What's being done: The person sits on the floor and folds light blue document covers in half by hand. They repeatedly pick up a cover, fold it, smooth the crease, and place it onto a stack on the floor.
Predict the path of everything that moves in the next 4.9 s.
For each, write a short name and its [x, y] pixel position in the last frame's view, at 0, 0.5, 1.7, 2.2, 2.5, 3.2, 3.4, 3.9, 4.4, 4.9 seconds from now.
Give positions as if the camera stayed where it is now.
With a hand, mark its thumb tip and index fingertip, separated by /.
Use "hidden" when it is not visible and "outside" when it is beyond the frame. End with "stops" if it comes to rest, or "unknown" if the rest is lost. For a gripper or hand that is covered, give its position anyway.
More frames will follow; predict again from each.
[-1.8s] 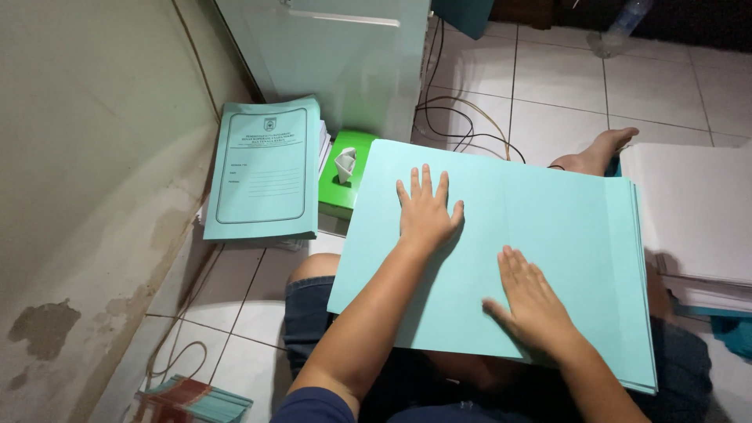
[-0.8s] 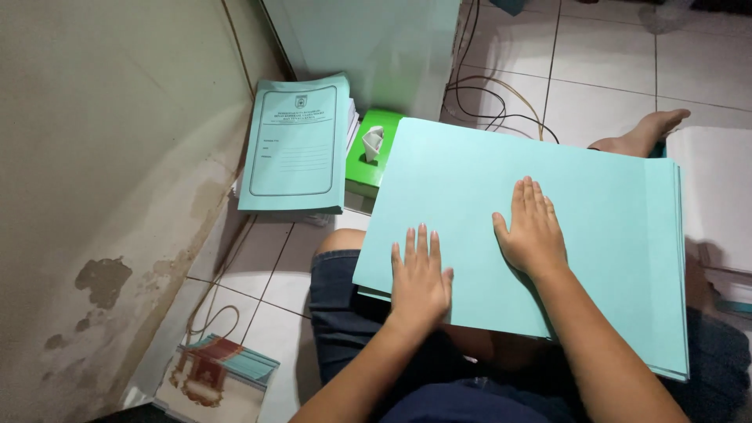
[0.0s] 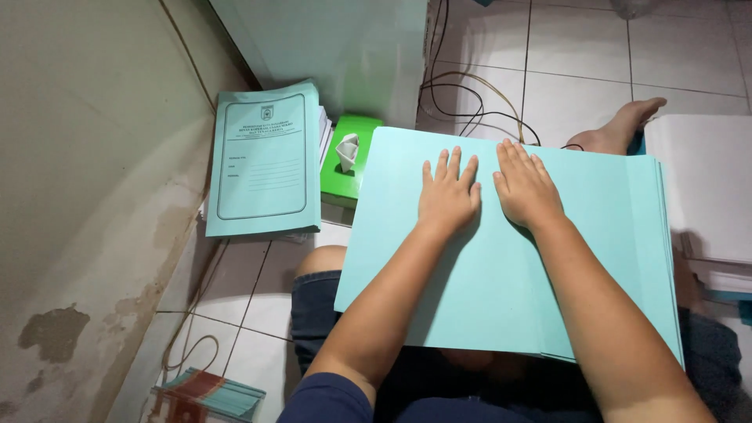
light blue document cover: [441, 239] [438, 236] [431, 189] [283, 141] [279, 153] [269, 150] [263, 158] stops
stack of unfolded light blue covers: [599, 241] [599, 241] [599, 241] [599, 241] [599, 241] [599, 241] [599, 241] [503, 240] [499, 233] [496, 228]
left hand: [478, 186]/[472, 161] [461, 222]/[445, 187] [312, 272]/[307, 246] [211, 198]/[201, 192] [225, 208]/[200, 194] [251, 224]/[215, 198] [286, 221]/[272, 209] [370, 240]/[363, 230] stops
right hand: [495, 175]/[500, 150] [520, 296]/[522, 258] [453, 267]/[451, 249] [318, 172]/[324, 165] [312, 180]/[324, 169] [287, 224]/[307, 164] [324, 225]/[346, 165] [629, 274]/[645, 278] [618, 264]/[623, 270] [612, 261]/[637, 265]

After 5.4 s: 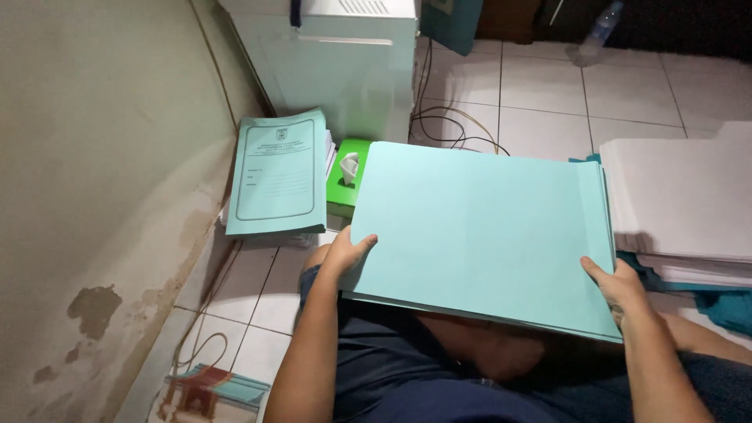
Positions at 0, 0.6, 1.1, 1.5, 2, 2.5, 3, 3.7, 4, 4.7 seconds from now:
light blue document cover: hidden hidden hidden hidden hidden [483, 227] [433, 230] [426, 239] stops
stack of unfolded light blue covers: [482, 235] [490, 242] [493, 233] [498, 237] [485, 233] [582, 233] stops
left hand: [375, 235]/[362, 229] [378, 240]/[368, 232] [371, 240]/[358, 230] [377, 236]/[352, 222] [377, 246]/[350, 226] [350, 236]/[348, 235] [304, 249]/[301, 252] [536, 222]/[532, 191] [522, 215]/[518, 188] [518, 211]/[514, 187]
right hand: [583, 257]/[605, 263] [594, 275]/[610, 273] [591, 270]/[624, 262] [593, 278]/[628, 260] [586, 268]/[635, 252] [584, 282]/[630, 259] [546, 279]/[577, 249] [528, 314]/[535, 282] [524, 237]/[528, 210] [520, 209]/[519, 183]

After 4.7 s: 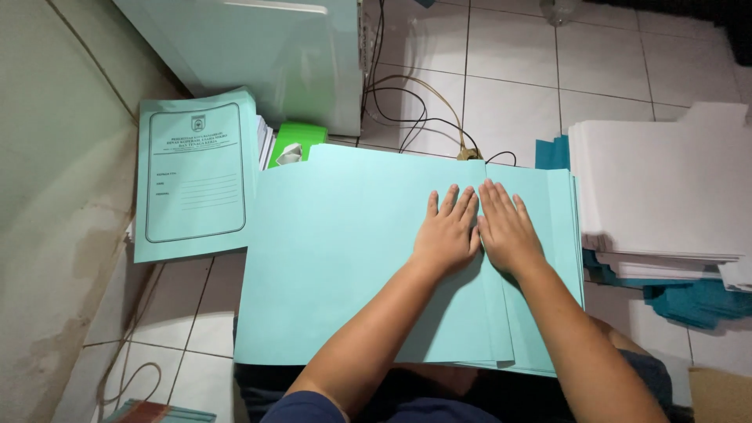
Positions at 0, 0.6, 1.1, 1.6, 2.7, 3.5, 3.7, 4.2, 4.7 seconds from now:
light blue document cover: [374, 261] [374, 263] [376, 261] [377, 262] [411, 264] [400, 265] [397, 260] [396, 260] [403, 263]
left hand: [478, 231]/[474, 199] [484, 230]/[476, 195] [481, 228]/[477, 196] [476, 226]/[479, 201] [380, 265]/[366, 266] [478, 235]/[465, 200] [477, 230]/[467, 197] [456, 216]/[451, 186] [420, 267]/[395, 233]
right hand: [480, 222]/[480, 192] [501, 338]/[501, 298] [485, 228]/[488, 199] [498, 295]/[516, 273] [450, 318]/[467, 284] [465, 325]/[482, 290] [470, 295]/[481, 261] [467, 227]/[476, 197] [470, 297]/[486, 261]

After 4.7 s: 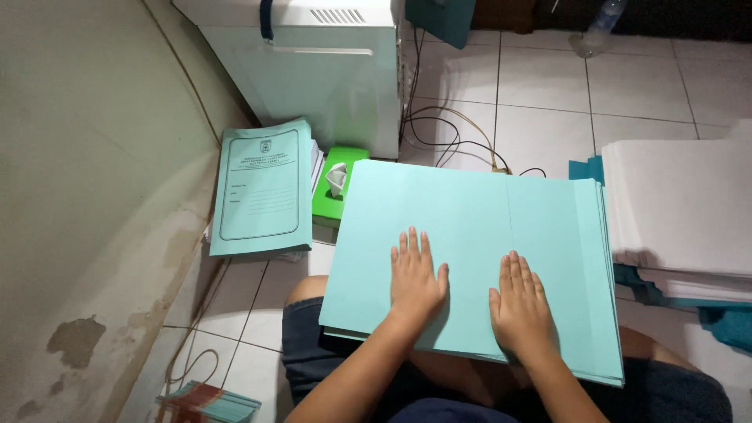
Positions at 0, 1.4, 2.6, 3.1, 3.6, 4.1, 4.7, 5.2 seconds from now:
light blue document cover: [429, 258] [432, 268] [439, 265] [473, 313] [450, 262] [303, 188] [264, 194] [261, 193]
left hand: [445, 262]/[422, 232] [427, 352]/[411, 288] [394, 322]/[410, 321] [378, 335]/[371, 299] [380, 292]/[382, 288] [244, 231]/[232, 217] [239, 261]/[221, 235] [239, 266]/[222, 236]
right hand: [492, 291]/[507, 257] [498, 298]/[506, 273] [551, 308]/[539, 274] [551, 316]/[521, 299] [490, 300]/[488, 280] [343, 220]/[350, 220] [301, 213]/[315, 199] [284, 262]/[295, 206]

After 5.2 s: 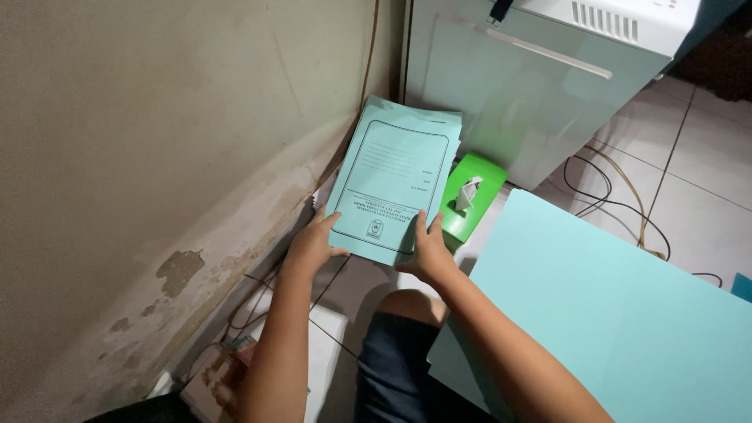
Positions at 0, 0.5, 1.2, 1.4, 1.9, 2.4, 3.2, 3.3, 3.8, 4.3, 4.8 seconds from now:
light blue document cover: hidden hidden hidden hidden hidden hidden [628, 373] [627, 372] [600, 357] [556, 354] [516, 336]
left hand: [346, 255]/[338, 216] [351, 242]/[342, 210] [503, 346]/[485, 306] [500, 337]/[466, 287] [498, 332]/[464, 291] [496, 330]/[465, 292] [472, 301]/[449, 283] [468, 300]/[451, 284] [428, 296]/[429, 296] [421, 293]/[401, 269] [658, 392]/[678, 361]
right hand: [394, 272]/[425, 214] [400, 264]/[429, 215] [669, 411]/[691, 394] outside outside outside outside outside outside outside/[703, 415] outside/[653, 408]

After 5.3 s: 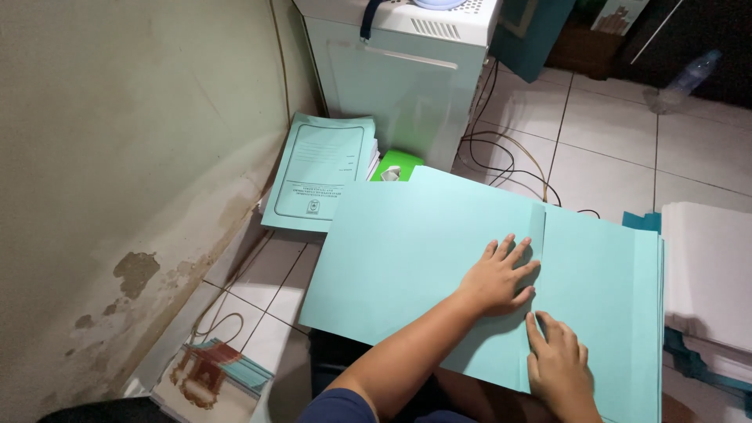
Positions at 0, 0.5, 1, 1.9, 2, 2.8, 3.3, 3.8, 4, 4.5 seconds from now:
left hand: [532, 291]/[537, 262] [524, 283]/[526, 252] [521, 279]/[522, 248] [520, 276]/[521, 247] [519, 276]/[520, 247] [520, 275]/[519, 245] [520, 275]/[519, 244] [520, 274]/[517, 244] [519, 273]/[516, 242] [519, 275]/[518, 250]
right hand: [537, 356]/[528, 317] [524, 311]/[531, 279] [524, 312]/[532, 280] [525, 301]/[529, 271] [526, 277]/[530, 249] [523, 364]/[528, 326] [527, 238]/[532, 214] [516, 365]/[531, 331] [522, 350]/[540, 321] [533, 329]/[529, 319]

